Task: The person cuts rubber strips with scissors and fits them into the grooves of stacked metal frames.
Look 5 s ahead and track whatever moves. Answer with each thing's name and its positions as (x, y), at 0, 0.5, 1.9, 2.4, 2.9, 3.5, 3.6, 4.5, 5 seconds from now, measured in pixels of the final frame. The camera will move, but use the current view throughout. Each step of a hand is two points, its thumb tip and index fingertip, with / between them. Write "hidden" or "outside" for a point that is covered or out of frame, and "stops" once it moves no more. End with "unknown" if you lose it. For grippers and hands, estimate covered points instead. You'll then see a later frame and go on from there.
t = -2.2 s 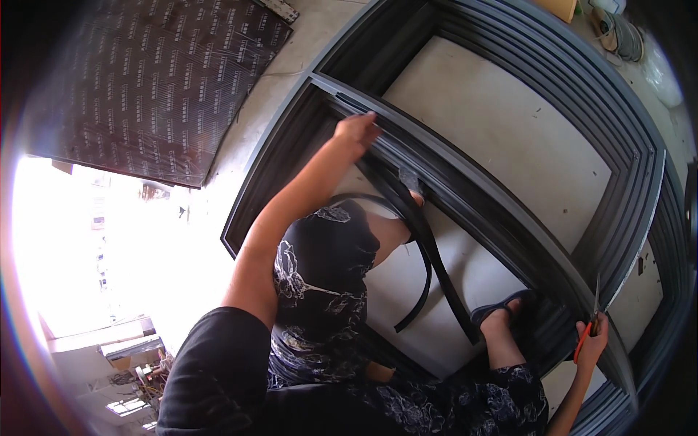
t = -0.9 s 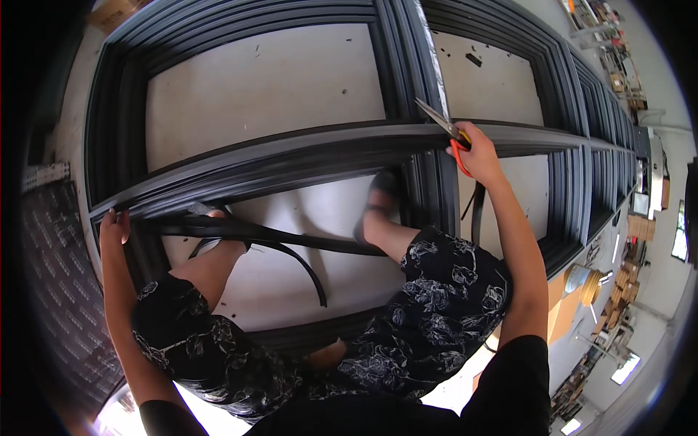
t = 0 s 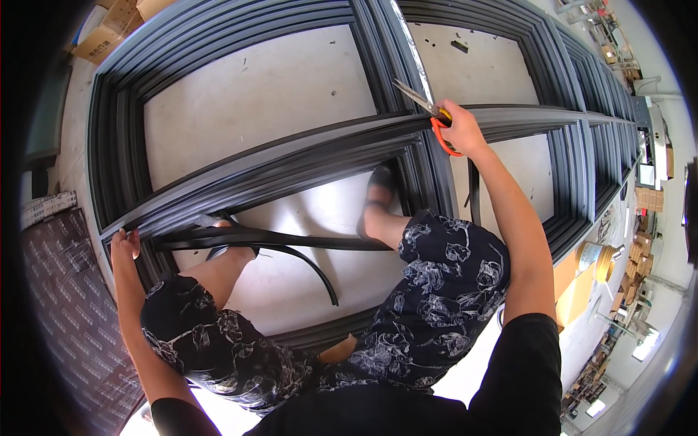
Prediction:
orange and yellow handled scissors: (435, 112) (443, 135) (403, 295) (327, 332) (305, 343) (315, 341) (312, 347) (499, 270) (595, 239)
long black rubber strip: (281, 155) (282, 148) (242, 138) (282, 257) (271, 289) (275, 285) (280, 276) (259, 181) (308, 212)
left hand: (122, 232)/(130, 232) (134, 257)/(140, 253) (150, 211)/(154, 217) (258, 318)/(258, 309) (257, 335)/(256, 332) (239, 325)/(245, 301) (245, 298)/(252, 273) (150, 210)/(142, 198) (144, 202)/(139, 192)
right hand: (441, 128)/(439, 108) (438, 160)/(438, 134) (380, 312)/(384, 288) (325, 350)/(322, 332) (299, 362)/(301, 342) (310, 359)/(314, 345) (309, 368)/(315, 347) (491, 272)/(500, 261) (592, 240)/(602, 232)

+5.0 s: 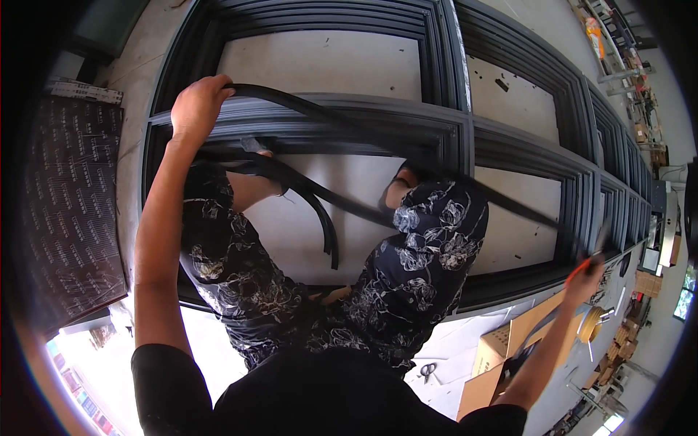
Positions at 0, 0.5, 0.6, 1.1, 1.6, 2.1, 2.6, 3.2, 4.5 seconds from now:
orange and yellow handled scissors: (590, 262) (548, 133) (534, 138) (534, 155) (513, 140) (490, 138) (485, 136) (470, 115) (411, 151)
long black rubber strip: (365, 133) (284, 89) (294, 141) (309, 126) (308, 106) (299, 120) (310, 116) (330, 124) (372, 166)
left hand: (230, 86)/(228, 79) (130, 162)/(138, 136) (125, 168)/(140, 145) (181, 120)/(184, 130) (181, 116)/(186, 121) (164, 124)/(171, 129) (157, 133)/(161, 137) (149, 136)/(154, 141) (344, 155)/(346, 132)
right hand: (587, 263)/(598, 257) (535, 134)/(549, 122) (522, 142)/(535, 130) (523, 158)/(535, 148) (504, 144)/(514, 135) (481, 141)/(490, 128) (476, 136)/(488, 127) (462, 126)/(476, 118) (398, 176)/(410, 151)

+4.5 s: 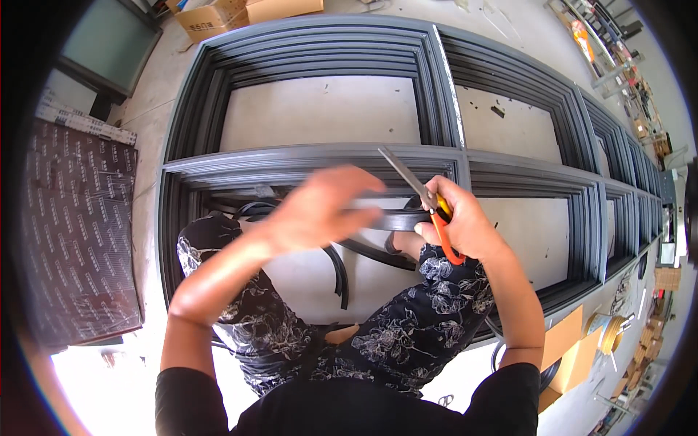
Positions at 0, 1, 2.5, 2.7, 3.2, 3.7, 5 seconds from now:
orange and yellow handled scissors: (432, 203) (379, 304) (367, 305) (394, 319) (466, 305) (567, 234) (504, 175)
long black rubber strip: (395, 220) (380, 237) (427, 235) (426, 199) (366, 152) (351, 176) (332, 152)
left hand: (367, 213)/(367, 188) (347, 254)/(344, 249) (390, 260)/(395, 237) (383, 189)/(385, 173) (260, 82)/(255, 78) (206, 126)/(203, 132) (213, 155)/(215, 162)
right hand: (421, 228)/(432, 203) (367, 311)/(364, 306) (353, 307)/(363, 309) (380, 319)/(390, 317) (462, 307)/(475, 296) (556, 221)/(567, 218) (492, 176)/(500, 166)

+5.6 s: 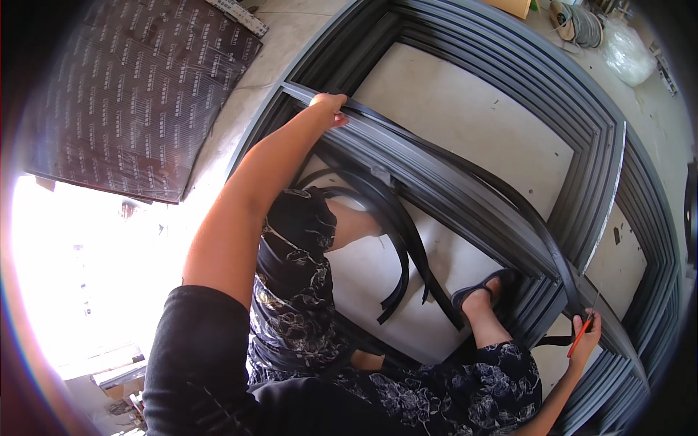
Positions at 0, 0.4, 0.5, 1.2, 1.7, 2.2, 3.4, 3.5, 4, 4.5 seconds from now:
orange and yellow handled scissors: (586, 324) (567, 339) (552, 344) (576, 314) (585, 299) (580, 296) (574, 292) (578, 285) stops
long black rubber strip: (491, 180) (518, 216) (510, 230) (487, 193) (469, 192) (461, 186) (469, 205) (474, 204) stops
left hand: (346, 100)/(343, 106) (416, 134)/(406, 154) (467, 168)/(452, 204) (363, 64)/(364, 70) (339, 101)/(342, 117) (337, 99)/(343, 111) (318, 99)/(325, 105) stops
right hand: (578, 317)/(590, 310) (544, 339)/(559, 321) (527, 345)/(546, 321) (566, 316)/(578, 305) (578, 301)/(592, 290) (572, 296)/(587, 283) (564, 298)/(578, 289) (567, 291)/(580, 284) (571, 284)/(579, 276) (569, 286)/(578, 277)

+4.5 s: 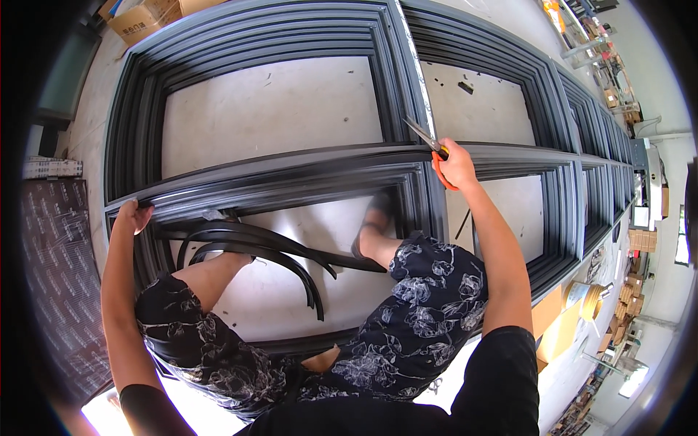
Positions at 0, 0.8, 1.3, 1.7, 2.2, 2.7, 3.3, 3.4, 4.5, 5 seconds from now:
orange and yellow handled scissors: (438, 150) (397, 245) (371, 247) (387, 292) (325, 329) (308, 335) (323, 340) (325, 343) hidden (548, 200)
long black rubber strip: (289, 169) (325, 269) (346, 251) (244, 137) (250, 258) (268, 269) (278, 271) (272, 283) (238, 170) (257, 211)
left hand: (135, 199)/(144, 201) (288, 246)/(284, 217) (346, 265)/(350, 248) (132, 163)/(141, 174) (240, 318)/(241, 315) (259, 328)/(261, 323) (268, 336)/(271, 324) (251, 329)/(259, 305) (111, 158)/(120, 159) (106, 185)/(109, 196)
right hand: (436, 160)/(438, 146) (386, 267)/(381, 237) (364, 269)/(364, 236) (364, 312)/(367, 288) (315, 347)/(311, 329) (297, 356)/(299, 331) (316, 357)/(325, 340) (319, 361)/(328, 341) (461, 282)/(464, 269) (535, 195)/(546, 187)

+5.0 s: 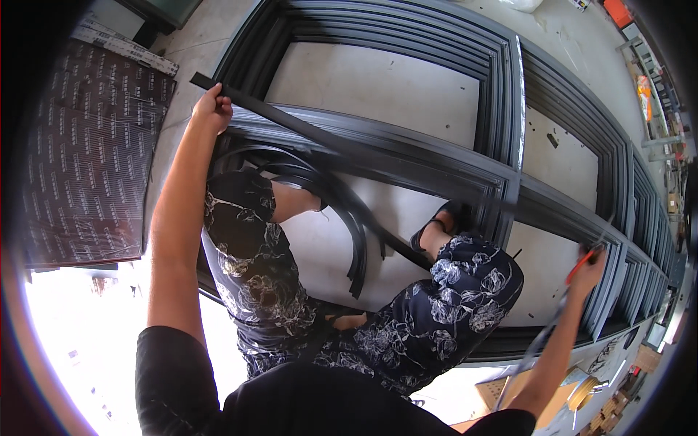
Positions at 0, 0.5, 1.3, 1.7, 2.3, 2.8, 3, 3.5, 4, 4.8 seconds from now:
orange and yellow handled scissors: (589, 257) (562, 209) (535, 198) (537, 201) (521, 182) (522, 181) (518, 180) (518, 177) (517, 206) (524, 214)
long black rubber strip: (365, 156) (360, 171) (346, 147) (357, 147) (381, 160) (380, 158) (381, 158) (382, 161) (423, 185) (494, 202)
left hand: (218, 81)/(217, 91) (222, 110)/(225, 114) (217, 120)/(219, 123) (218, 131)/(215, 124) (194, 126)/(196, 127) (196, 125)/(197, 127) (196, 126)/(197, 129) (197, 135)/(198, 139) (306, 107)/(314, 94) (477, 204)/(476, 194)
right hand: (580, 248)/(591, 246) (554, 213)/(565, 200) (528, 202)/(538, 188) (524, 204)/(534, 192) (512, 187)/(525, 182) (513, 185)/(524, 181) (512, 184)/(523, 181) (515, 182)/(522, 177) (496, 219)/(507, 199) (505, 217)/(525, 199)

